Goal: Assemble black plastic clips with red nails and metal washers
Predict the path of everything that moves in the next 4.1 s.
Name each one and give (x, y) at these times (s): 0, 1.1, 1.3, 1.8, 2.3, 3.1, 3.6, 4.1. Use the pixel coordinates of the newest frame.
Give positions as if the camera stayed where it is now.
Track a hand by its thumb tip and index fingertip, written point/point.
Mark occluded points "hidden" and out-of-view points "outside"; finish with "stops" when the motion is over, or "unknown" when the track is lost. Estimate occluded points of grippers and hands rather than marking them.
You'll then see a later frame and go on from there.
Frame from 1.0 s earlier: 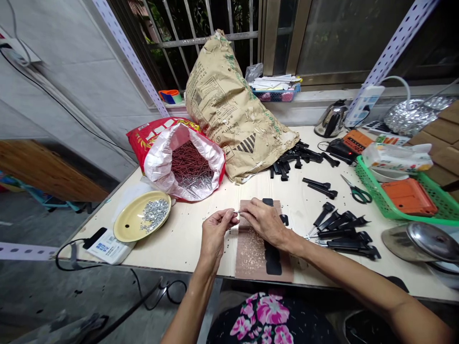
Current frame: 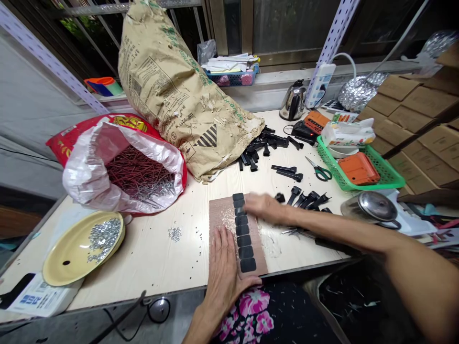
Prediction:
black plastic clip with nail: (267, 203) (295, 222) hidden hidden hidden hidden hidden hidden
bunch of black plastic clips: hidden hidden hidden hidden (224, 197) (236, 187) (202, 193) (199, 203)
pair of black plastic clips: (287, 172) (287, 172) (287, 172) (287, 172) (281, 168) (240, 177) hidden hidden
black plastic clip: hidden hidden hidden hidden hidden hidden (263, 152) (257, 159)
left hand: (262, 278)/(232, 231) (259, 273)/(233, 232) (257, 272)/(232, 233) (234, 240)/(221, 216) (231, 202)/(233, 197) (234, 194)/(240, 182) (208, 190)/(212, 184) (210, 198)/(213, 196)
right hand: (249, 220)/(249, 226) (278, 220)/(278, 218) (266, 178)/(266, 180) (253, 174)/(257, 166) (285, 174)/(280, 165) (233, 177)/(236, 184) (260, 149)/(261, 145) (257, 156)/(257, 146)

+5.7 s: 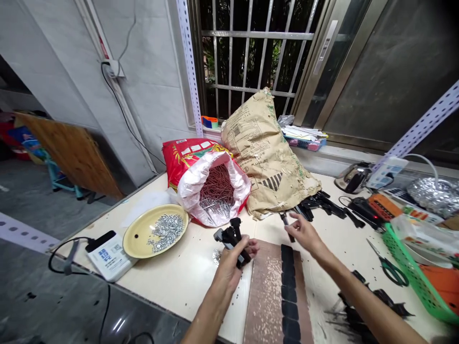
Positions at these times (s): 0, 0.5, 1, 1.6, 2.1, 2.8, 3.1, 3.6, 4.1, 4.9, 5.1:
bunch of black plastic clips: (233, 241) (210, 245) (215, 238) (207, 245) (204, 241) (206, 248) (197, 250) (200, 238) (198, 241) (204, 237) (211, 239)
black plastic clip: (288, 227) (218, 236) hidden hidden hidden hidden hidden hidden hidden hidden hidden
red nail: hidden hidden hidden hidden (231, 193) (214, 207) hidden hidden hidden hidden hidden
red nail: hidden hidden hidden hidden hidden hidden hidden (225, 194) (213, 216) hidden hidden
red nail: hidden hidden hidden hidden hidden hidden hidden hidden hidden (218, 202) (218, 217)
left hand: (251, 235)/(249, 236) (220, 237)/(220, 234) (228, 237)/(227, 235) (224, 242)/(224, 244) (223, 244)/(220, 243) (226, 248)/(218, 243) (217, 252)/(207, 245) (217, 241)/(215, 239) (216, 243)/(214, 244) (215, 241)/(210, 239) (218, 243)/(214, 239)
right hand: (284, 224)/(285, 216) (223, 240)/(217, 240) (222, 200)/(220, 202) (222, 200)/(220, 203) (231, 193)/(231, 183) (222, 209)/(216, 209) (214, 212)/(214, 215) (224, 196)/(226, 182) (220, 209)/(214, 209) (229, 200)/(226, 200) (230, 208)/(227, 209)

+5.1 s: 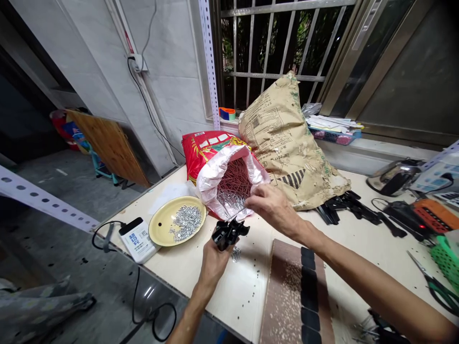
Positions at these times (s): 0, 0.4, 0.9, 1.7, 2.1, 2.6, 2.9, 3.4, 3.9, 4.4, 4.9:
bunch of black plastic clips: (229, 234) (234, 241) (237, 236) (244, 227) (246, 229) (244, 222) (241, 226) (240, 227) (255, 222) (262, 224) (266, 222)
red nail: (237, 214) (239, 228) hidden hidden hidden hidden hidden hidden hidden hidden hidden
red nail: hidden hidden hidden (250, 213) (256, 223) hidden hidden hidden hidden hidden hidden
left hand: (236, 239)/(231, 234) (234, 249)/(233, 239) unknown
right hand: (250, 205)/(247, 205) (238, 229)/(232, 218) (227, 208)/(230, 211) (258, 201)/(255, 190) (259, 218)/(253, 211) (286, 217)/(282, 209) (289, 216)/(283, 212) (285, 219)/(280, 214) (267, 224)/(259, 236) (264, 227)/(264, 225) (260, 231)/(259, 224)

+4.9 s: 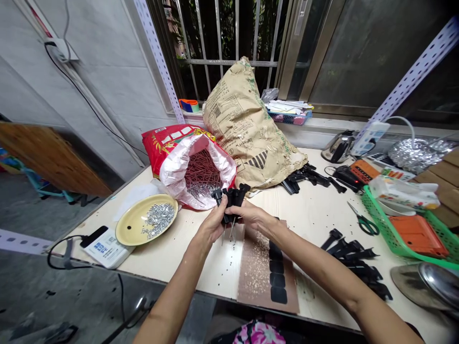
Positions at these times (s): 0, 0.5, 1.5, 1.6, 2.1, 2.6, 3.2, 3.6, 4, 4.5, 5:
bunch of black plastic clips: (231, 204) (233, 206) (252, 196) (255, 197) (250, 202) (251, 213) (248, 211) (244, 207) (264, 204) (249, 204) (257, 205)
black plastic clip with nail: hidden hidden hidden hidden hidden hidden hidden hidden (208, 210) (230, 198) (263, 187)
red nail: hidden hidden hidden hidden (209, 180) (226, 191) hidden hidden hidden hidden hidden
left hand: (226, 194)/(236, 198) (231, 193)/(237, 193) (206, 184)/(210, 184) (205, 183)/(210, 184) (213, 185)/(213, 186) (231, 195)/(229, 196) (232, 197)/(229, 184) (233, 203)/(238, 196) (219, 198)/(215, 212) (242, 192)/(245, 191) (266, 196)/(264, 184)
right hand: (225, 211)/(225, 206) (227, 209)/(226, 206) (241, 202)/(240, 199) (242, 203)/(242, 199) (239, 211)/(238, 207) (241, 223)/(242, 216) (236, 221)/(238, 213) (233, 215)/(234, 210) (248, 207)/(249, 201) (240, 210)/(240, 206) (259, 209)/(262, 196)

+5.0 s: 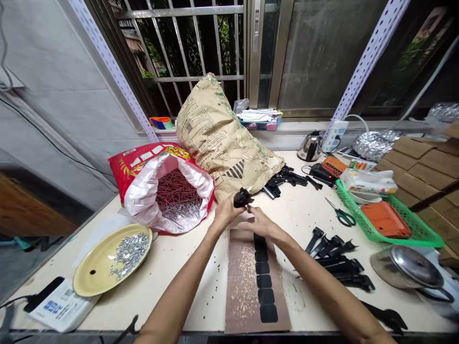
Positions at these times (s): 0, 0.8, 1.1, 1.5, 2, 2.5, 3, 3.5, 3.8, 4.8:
bunch of black plastic clips: (239, 219) (251, 218) stops
black plastic clip with nail: (242, 199) (294, 273) (276, 251) (258, 245) (253, 251) (267, 250) (272, 250) (271, 252) (285, 244) (289, 246)
small metal washer: hidden hidden hidden hidden (222, 247) (227, 247) (231, 249) (235, 251) hidden hidden
left hand: (246, 208)/(243, 196) (289, 254)/(299, 229) (217, 259)/(220, 242) (196, 248)/(199, 251) (221, 246)/(224, 246) (226, 247)/(227, 248) (231, 248)/(231, 249) (236, 249)/(236, 252) (245, 249)/(246, 242) (250, 263)/(250, 245)
right hand: (239, 224)/(243, 208) (265, 231)/(261, 227) (272, 224)/(267, 221) (251, 243)/(250, 242) (236, 249)/(228, 246) (241, 250)/(236, 246) (243, 252)/(242, 251) (245, 252)/(243, 251) (268, 239)/(265, 238) (269, 246)/(269, 250)

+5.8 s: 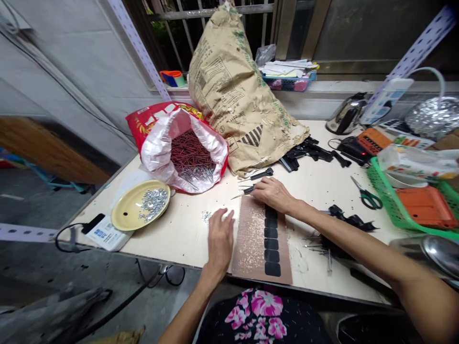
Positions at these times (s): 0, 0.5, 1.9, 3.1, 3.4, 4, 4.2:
black plastic clip with nail: (255, 189) (259, 186) (266, 220) (262, 224) (263, 224) (269, 226) (280, 228)
small metal washer: hidden hidden (221, 217) (224, 213) (226, 213) (238, 215) (243, 215)
left hand: (232, 221)/(233, 210) (201, 219)/(202, 216) (219, 218)/(222, 214) (222, 215)/(226, 212) (224, 215)/(227, 212) (236, 216)/(237, 214) (242, 218)/(244, 217)
right hand: (256, 196)/(256, 197) (242, 189)/(241, 190) (232, 219)/(232, 218) (233, 219)/(230, 215) (234, 220)/(230, 216) (248, 219)/(245, 221) (254, 222)/(252, 221)

